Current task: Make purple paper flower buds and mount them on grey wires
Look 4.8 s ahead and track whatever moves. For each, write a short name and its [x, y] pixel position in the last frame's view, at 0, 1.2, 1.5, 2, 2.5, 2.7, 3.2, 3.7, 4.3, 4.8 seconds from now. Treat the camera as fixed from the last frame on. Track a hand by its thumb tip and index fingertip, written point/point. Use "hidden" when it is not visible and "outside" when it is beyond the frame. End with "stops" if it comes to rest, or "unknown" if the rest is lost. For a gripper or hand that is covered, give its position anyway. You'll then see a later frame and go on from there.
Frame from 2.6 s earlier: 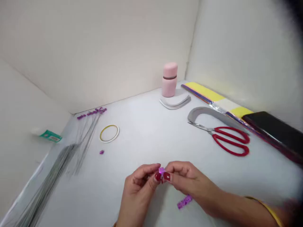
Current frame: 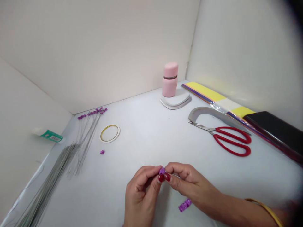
left hand: [163, 177]/[165, 170] [164, 174]/[166, 177] [160, 171]/[161, 174] [157, 178]/[162, 173] [159, 171]/[162, 170] [163, 175]/[166, 174] [160, 172]/[161, 173] [157, 175]/[162, 173] [160, 178]/[170, 170] [161, 174]/[164, 176]
right hand: [164, 173]/[164, 183] [164, 175]/[166, 187] [163, 174]/[165, 184] [163, 176]/[162, 184] [164, 175]/[158, 179] [164, 176]/[164, 187] [163, 176]/[165, 186] [164, 176]/[165, 186] [163, 171]/[161, 178] [163, 177]/[163, 183]

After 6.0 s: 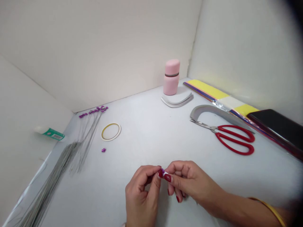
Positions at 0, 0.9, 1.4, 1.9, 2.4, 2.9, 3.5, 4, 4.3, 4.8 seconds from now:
right hand: [163, 177]/[166, 182] [165, 172]/[161, 179] [164, 171]/[166, 181] [162, 176]/[166, 181] [163, 177]/[161, 182] [164, 172]/[165, 182] [163, 171]/[168, 181] [163, 172]/[167, 179] [163, 172]/[169, 179] [164, 167]/[166, 176]

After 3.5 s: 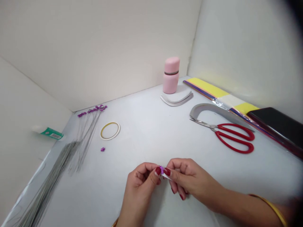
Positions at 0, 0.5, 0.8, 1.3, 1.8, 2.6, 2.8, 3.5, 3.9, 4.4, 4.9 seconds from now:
left hand: [162, 168]/[162, 173] [162, 169]/[163, 172] [158, 175]/[163, 172] [161, 172]/[164, 166] [160, 168]/[162, 170] [160, 170]/[164, 162] [162, 173]/[167, 166] [163, 171]/[165, 171] [159, 165]/[161, 172] stops
right hand: [163, 170]/[168, 180] [162, 172]/[166, 178] [162, 171]/[168, 178] [164, 166]/[165, 175] [162, 171]/[166, 178] [163, 168]/[162, 175] [163, 167]/[163, 176] [163, 169]/[165, 178] [162, 170]/[165, 180] stops

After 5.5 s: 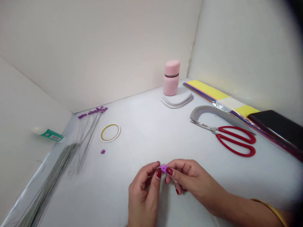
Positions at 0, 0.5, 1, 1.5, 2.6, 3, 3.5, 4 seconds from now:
left hand: [159, 173]/[161, 165] [161, 170]/[164, 173] [160, 177]/[168, 168] [163, 172]/[166, 172] [163, 174]/[165, 168] [162, 175]/[165, 167] [162, 172]/[163, 167] [160, 167]/[162, 170]
right hand: [164, 171]/[166, 181] [163, 177]/[167, 183] [162, 174]/[161, 177] [163, 172]/[166, 181] [163, 169]/[166, 176] [163, 170]/[167, 176] [163, 168]/[168, 177] [163, 170]/[169, 178]

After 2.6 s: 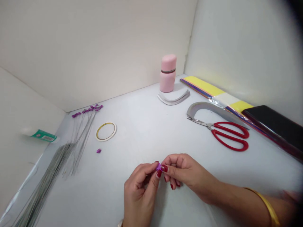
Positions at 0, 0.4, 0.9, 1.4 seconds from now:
left hand: [159, 172]/[161, 165] [158, 173]/[161, 165] [159, 170]/[160, 164] [157, 165]/[159, 167]

